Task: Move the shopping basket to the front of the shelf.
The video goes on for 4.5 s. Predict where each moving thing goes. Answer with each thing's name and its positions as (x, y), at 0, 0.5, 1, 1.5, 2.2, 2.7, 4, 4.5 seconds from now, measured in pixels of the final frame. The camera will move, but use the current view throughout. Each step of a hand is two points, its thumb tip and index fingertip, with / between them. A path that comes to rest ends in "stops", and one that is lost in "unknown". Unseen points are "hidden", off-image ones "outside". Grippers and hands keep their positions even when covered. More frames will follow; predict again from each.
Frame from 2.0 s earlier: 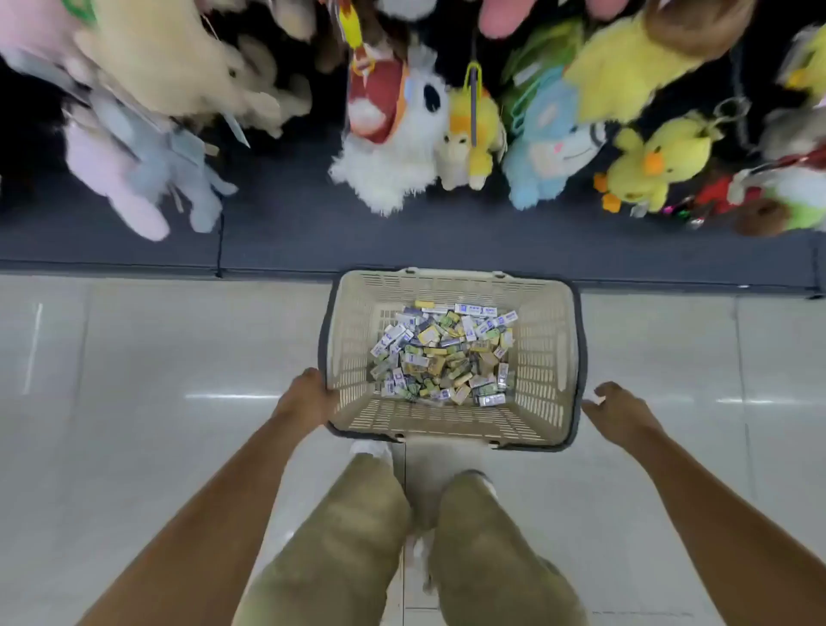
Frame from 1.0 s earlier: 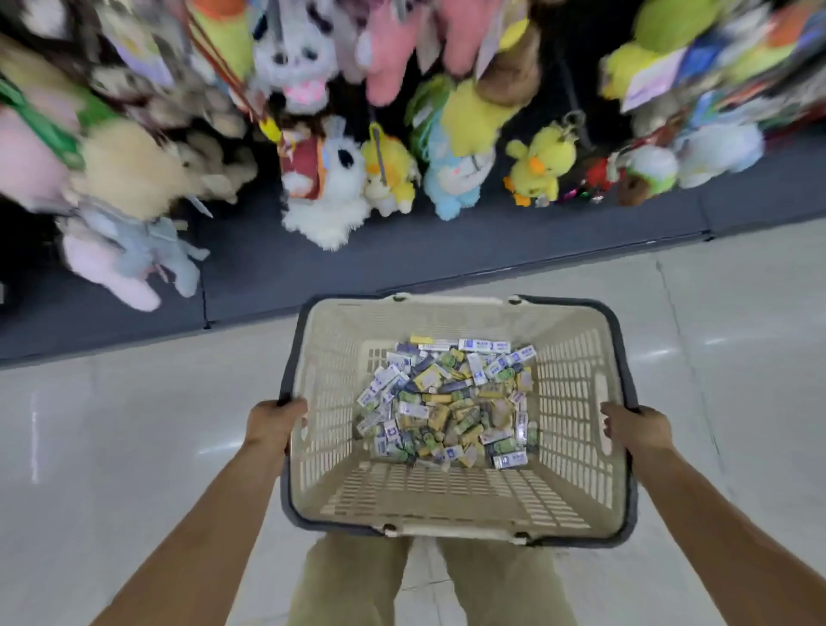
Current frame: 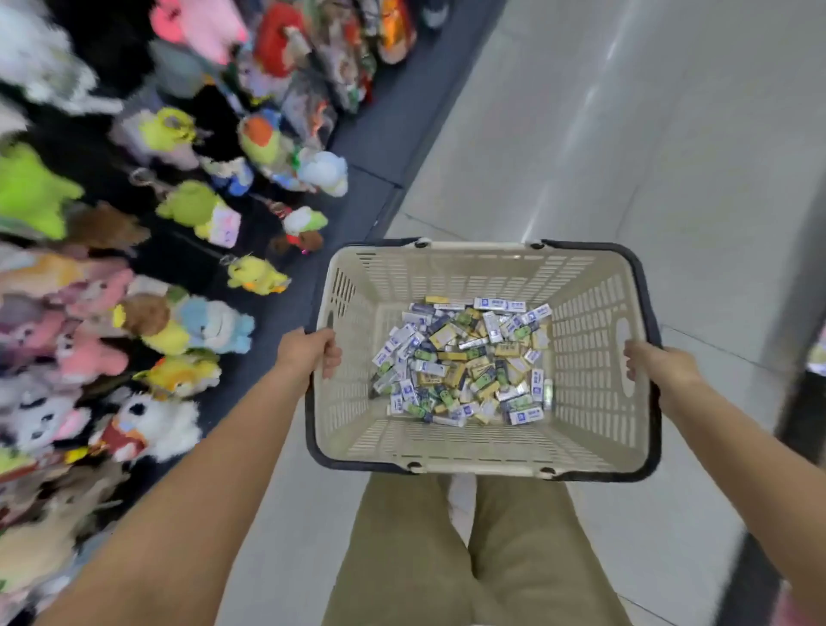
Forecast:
beige shopping basket: (480, 361) (644, 188) outside outside outside outside outside outside
left hand: (332, 340)/(330, 342) (513, 115)/(512, 102) outside outside outside outside outside outside
right hand: (622, 343)/(625, 351) (808, 207)/(802, 216) outside outside outside outside outside outside

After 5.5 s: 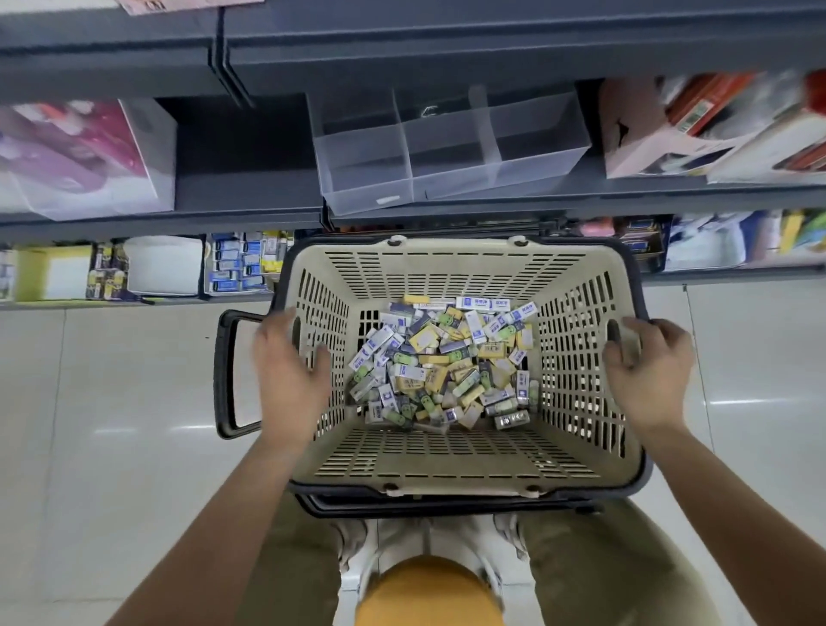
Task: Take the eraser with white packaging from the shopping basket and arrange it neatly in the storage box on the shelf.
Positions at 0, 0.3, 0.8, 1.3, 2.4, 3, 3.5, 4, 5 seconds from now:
bunch of white erasers: hidden hidden hidden (434, 332) (423, 324) (432, 315) (426, 318) (422, 323) (412, 309)
left hand: (329, 344)/(308, 317) (421, 332)/(413, 309) (450, 324)/(440, 303) (427, 333)/(424, 329) (428, 319)/(432, 320) (441, 317)/(437, 305) (435, 318)/(432, 310) (435, 322)/(431, 315) (424, 303)/(417, 294)
right hand: (613, 342)/(623, 326) (504, 339)/(505, 322) (465, 336)/(476, 326) (494, 332)/(497, 310) (471, 312)/(471, 307) (453, 319)/(445, 315) (494, 334)/(492, 309) (476, 310)/(475, 304) (487, 311)/(485, 306)

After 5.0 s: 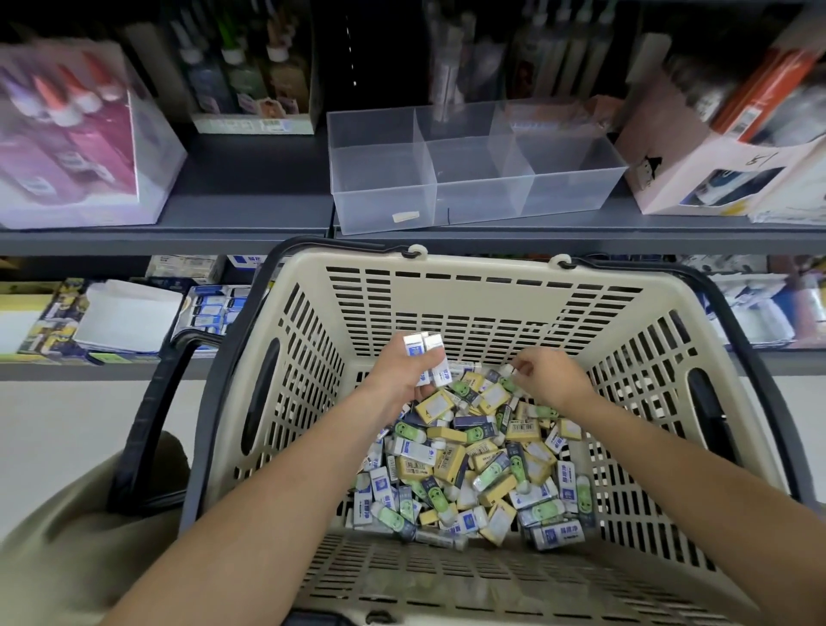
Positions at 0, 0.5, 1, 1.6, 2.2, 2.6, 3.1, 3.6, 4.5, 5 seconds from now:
bunch of white erasers: (426, 358) (425, 316) (375, 283) (316, 196) (308, 178) (309, 177) (294, 185) (287, 182) (290, 196) (284, 188)
white eraser with blue label: hidden (464, 321) (430, 310) (355, 163) (349, 195) stops
white eraser with blue label: hidden hidden hidden hidden hidden hidden hidden hidden (327, 158) (345, 122)
left hand: (441, 348)/(431, 340) (453, 328)/(448, 304) (403, 293)/(390, 272) (332, 199)/(316, 174) (333, 183)/(324, 162) (334, 178)/(323, 159) (327, 181)/(315, 173) (312, 179)/(308, 170) (318, 176)/(329, 174) (302, 177)/(305, 174)
right hand: (514, 373)/(510, 369) (471, 312)/(465, 296) (431, 290)/(443, 282) (369, 144)/(364, 137) (353, 182)/(343, 183) (329, 147)/(323, 145) (353, 150)/(343, 134) (348, 157)/(346, 156) (335, 146)/(319, 132) (359, 109)/(356, 105)

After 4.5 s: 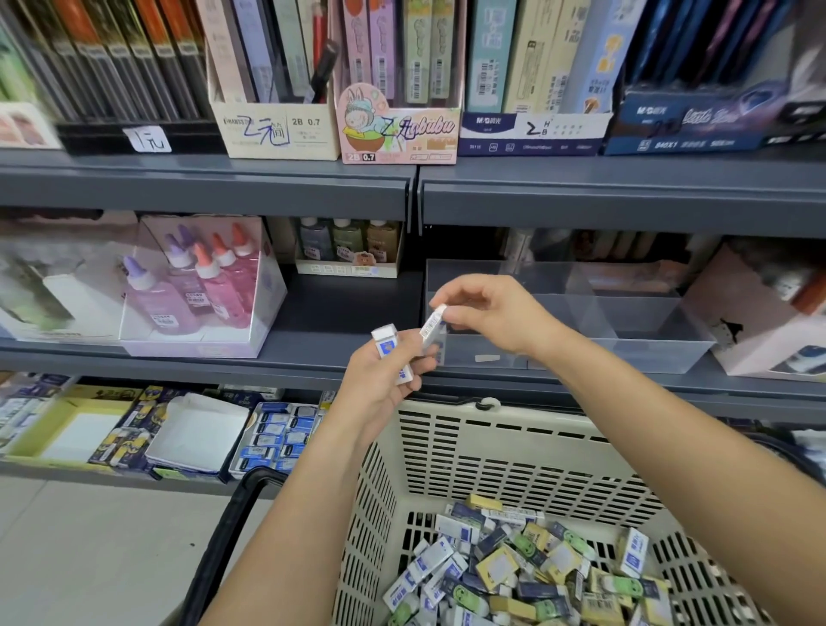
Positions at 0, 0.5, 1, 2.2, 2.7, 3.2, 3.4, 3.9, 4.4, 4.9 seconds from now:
bunch of white erasers: (391, 351) (385, 341) (401, 331) hidden hidden hidden hidden hidden hidden hidden
white eraser with blue label: (432, 324) (447, 291) (436, 320) hidden hidden hidden hidden hidden hidden hidden
left hand: (419, 335)/(428, 332) (402, 332)/(405, 330) (401, 328)/(403, 313) (432, 340)/(429, 324) (448, 395)/(455, 388) (454, 518)/(454, 497) (455, 532)/(464, 508) (447, 524)/(449, 525) (465, 532)/(466, 514) (496, 500)/(495, 512)
right hand: (440, 313)/(429, 304) (460, 280)/(460, 279) (443, 312)/(439, 313) (441, 303)/(435, 306) (535, 381)/(526, 382) (527, 532)/(515, 515) (516, 532)/(509, 509) (534, 529)/(524, 527) (510, 541)/(509, 520) (501, 549)/(503, 520)

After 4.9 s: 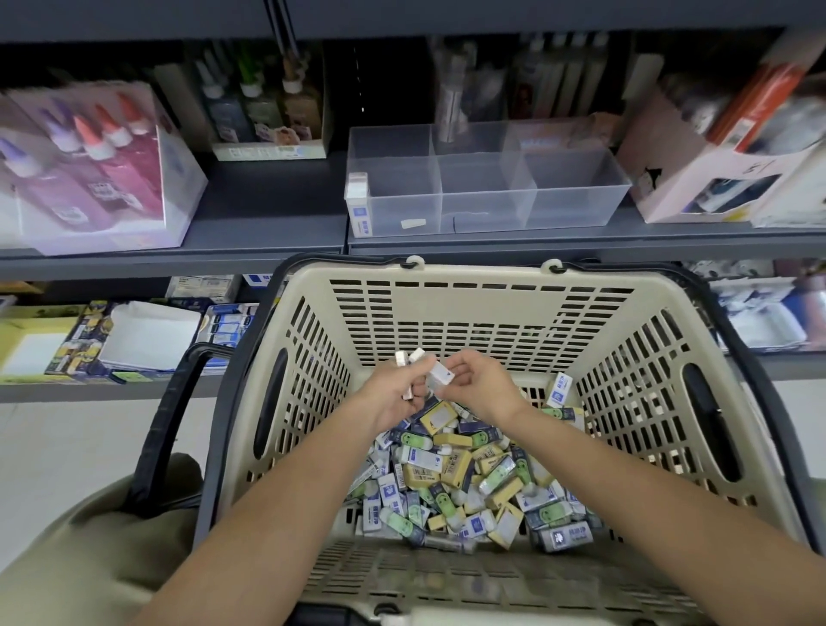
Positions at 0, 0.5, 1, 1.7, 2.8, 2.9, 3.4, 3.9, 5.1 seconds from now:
bunch of white erasers: (409, 367) (402, 378) (400, 379) (428, 386) (404, 357) (403, 347) (369, 250) (328, 207) (309, 206)
white eraser with blue label: hidden hidden hidden hidden (441, 360) (445, 346) (445, 261) (381, 141) (363, 140)
left hand: (432, 356)/(431, 366) (419, 364)/(418, 365) (420, 376)/(417, 371) (455, 394)/(452, 390) (431, 363)/(421, 357) (432, 352)/(424, 345) (387, 240)/(386, 237) (341, 203)/(328, 197) (324, 200)/(321, 191)
right hand: (436, 394)/(439, 372) (481, 379)/(466, 364) (476, 388)/(477, 379) (451, 379)/(449, 362) (446, 366)/(441, 355) (448, 363)/(439, 342) (457, 232)/(449, 241) (389, 136)/(384, 123) (370, 126)/(362, 124)

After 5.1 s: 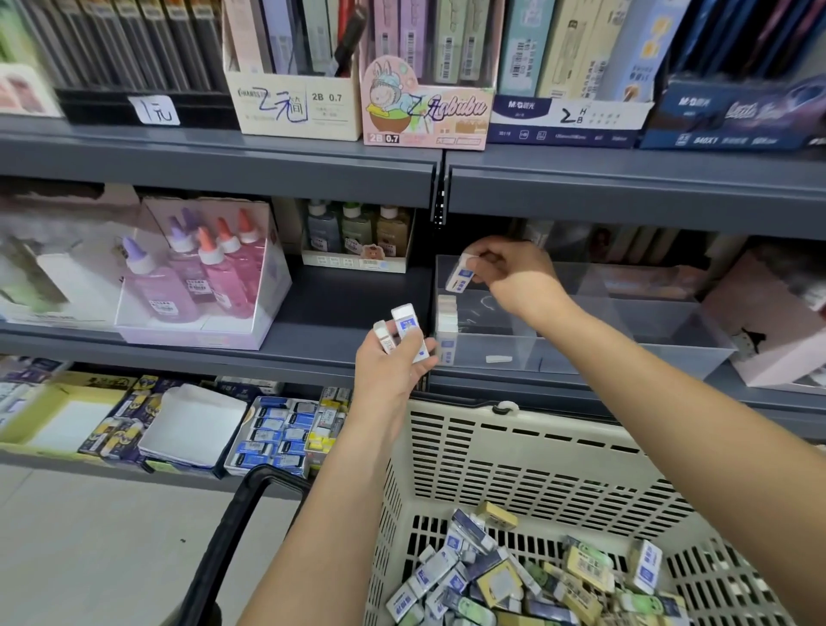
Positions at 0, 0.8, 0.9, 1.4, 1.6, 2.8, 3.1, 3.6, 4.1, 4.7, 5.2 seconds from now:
bunch of white erasers: (401, 333) (398, 332) (399, 332) (415, 297) (420, 298) (413, 315) (425, 322) (410, 343) (429, 341) (409, 344) (427, 330)
white eraser with blue label: (460, 274) (455, 282) (457, 282) (470, 282) (470, 283) (447, 297) hidden hidden hidden hidden hidden
white eraser with blue label: hidden hidden hidden hidden hidden hidden (457, 318) (478, 307) (472, 320) (475, 316) (465, 347)
left hand: (417, 330)/(414, 319) (415, 332)/(407, 322) (415, 331)/(408, 323) (426, 310)/(435, 293) (431, 312)/(444, 288) (425, 321)/(431, 310) (450, 326)/(457, 320) (420, 316)/(432, 329) (465, 348)/(451, 335) (408, 340)/(426, 326) (427, 337)/(430, 315)
right hand: (469, 263)/(460, 260) (458, 262)/(452, 260) (463, 261)/(455, 258) (475, 264)/(470, 261) (474, 264)/(468, 264) (460, 285)/(447, 283) (462, 290)/(454, 290) (482, 286)/(478, 286) (488, 300)/(480, 290) (477, 298)/(477, 299) (461, 325)/(463, 327)

